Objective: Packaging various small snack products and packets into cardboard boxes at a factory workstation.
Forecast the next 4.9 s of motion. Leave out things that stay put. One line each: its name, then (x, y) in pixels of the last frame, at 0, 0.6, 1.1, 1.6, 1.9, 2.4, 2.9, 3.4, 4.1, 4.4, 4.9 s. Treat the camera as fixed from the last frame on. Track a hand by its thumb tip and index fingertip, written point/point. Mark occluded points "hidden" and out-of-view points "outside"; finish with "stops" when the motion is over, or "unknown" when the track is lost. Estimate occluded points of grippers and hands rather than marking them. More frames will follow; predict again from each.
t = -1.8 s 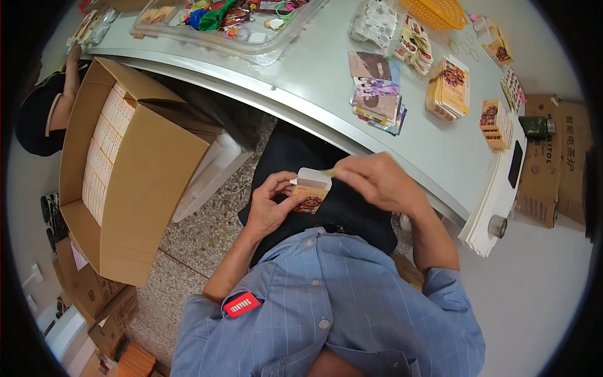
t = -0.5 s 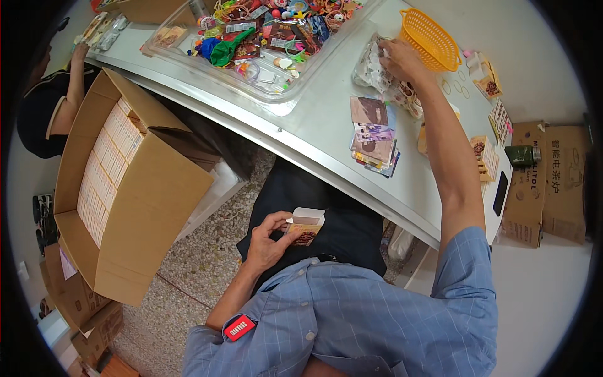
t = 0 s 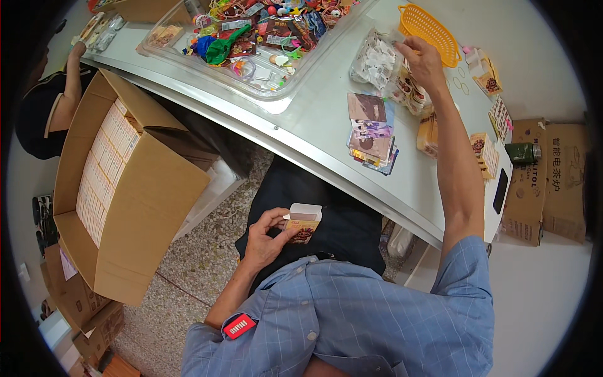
small clear white sachet: (397, 43) (311, 210) hidden hidden hidden hidden hidden hidden hidden hidden hidden
dark red snack packet: hidden hidden hidden hidden hidden (317, 18) (351, 155) (320, 211) (315, 221) hidden hidden
left hand: (296, 230)/(289, 212) (297, 233)/(290, 214) (292, 241)/(285, 221) (293, 238)/(286, 220) (300, 234)/(293, 214) (300, 231)/(292, 211) (298, 222)/(289, 201) (303, 230)/(296, 208) (305, 235)/(300, 215) (306, 239)/(302, 221) (305, 237)/(298, 220)
right hand: (397, 47)/(402, 49) (324, 215)/(323, 209) (318, 231)/(316, 222) (335, 207)/(331, 200) (331, 42)/(330, 25) (320, 12)/(316, 3) (359, 151)/(364, 110) (338, 204)/(337, 199) (324, 220)/(320, 212) (316, 240)/(312, 231) (318, 208)/(308, 185)

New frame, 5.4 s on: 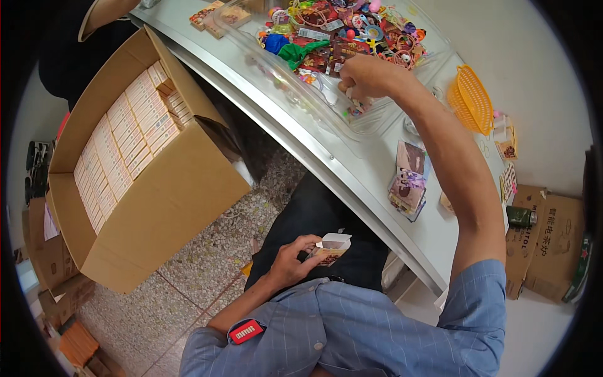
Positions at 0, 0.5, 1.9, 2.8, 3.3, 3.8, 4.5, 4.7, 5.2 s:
small yellow snack box: (330, 251) (326, 246) (320, 258) (321, 260) (322, 261) (318, 261) (317, 256) (358, 249) (498, 204)
tiny plastic toy: (347, 91) (420, 101) hidden hidden hidden hidden hidden hidden hidden
left hand: (324, 258)/(319, 240) (319, 253)/(314, 235) (316, 255)/(318, 247) (320, 257)/(323, 248) (323, 254)/(325, 249) (317, 261)/(320, 252) (304, 247)/(306, 238) (331, 246)/(334, 224) (330, 237)/(331, 226)
right hand: (356, 93)/(355, 87) (419, 117)/(413, 106) (336, 253)/(330, 246) (333, 258)/(333, 250) (339, 253)/(337, 249) (332, 263)/(333, 256) (327, 260)/(334, 240) (371, 272)/(386, 260) (496, 202)/(498, 208)

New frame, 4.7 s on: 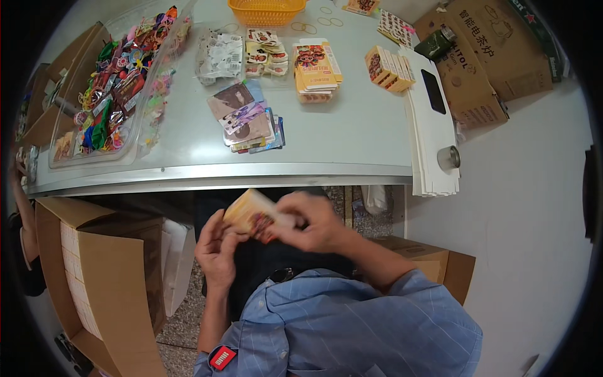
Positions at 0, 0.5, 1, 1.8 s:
small yellow snack box: (256, 216) (386, 49) (391, 62) (403, 71)
left hand: (232, 233)/(221, 213) (246, 222)/(241, 212) (241, 221)/(237, 213) (338, 213)/(336, 201)
right hand: (276, 229)/(279, 207) (380, 50)/(390, 53) (379, 56)/(391, 54) (401, 43)/(420, 39)

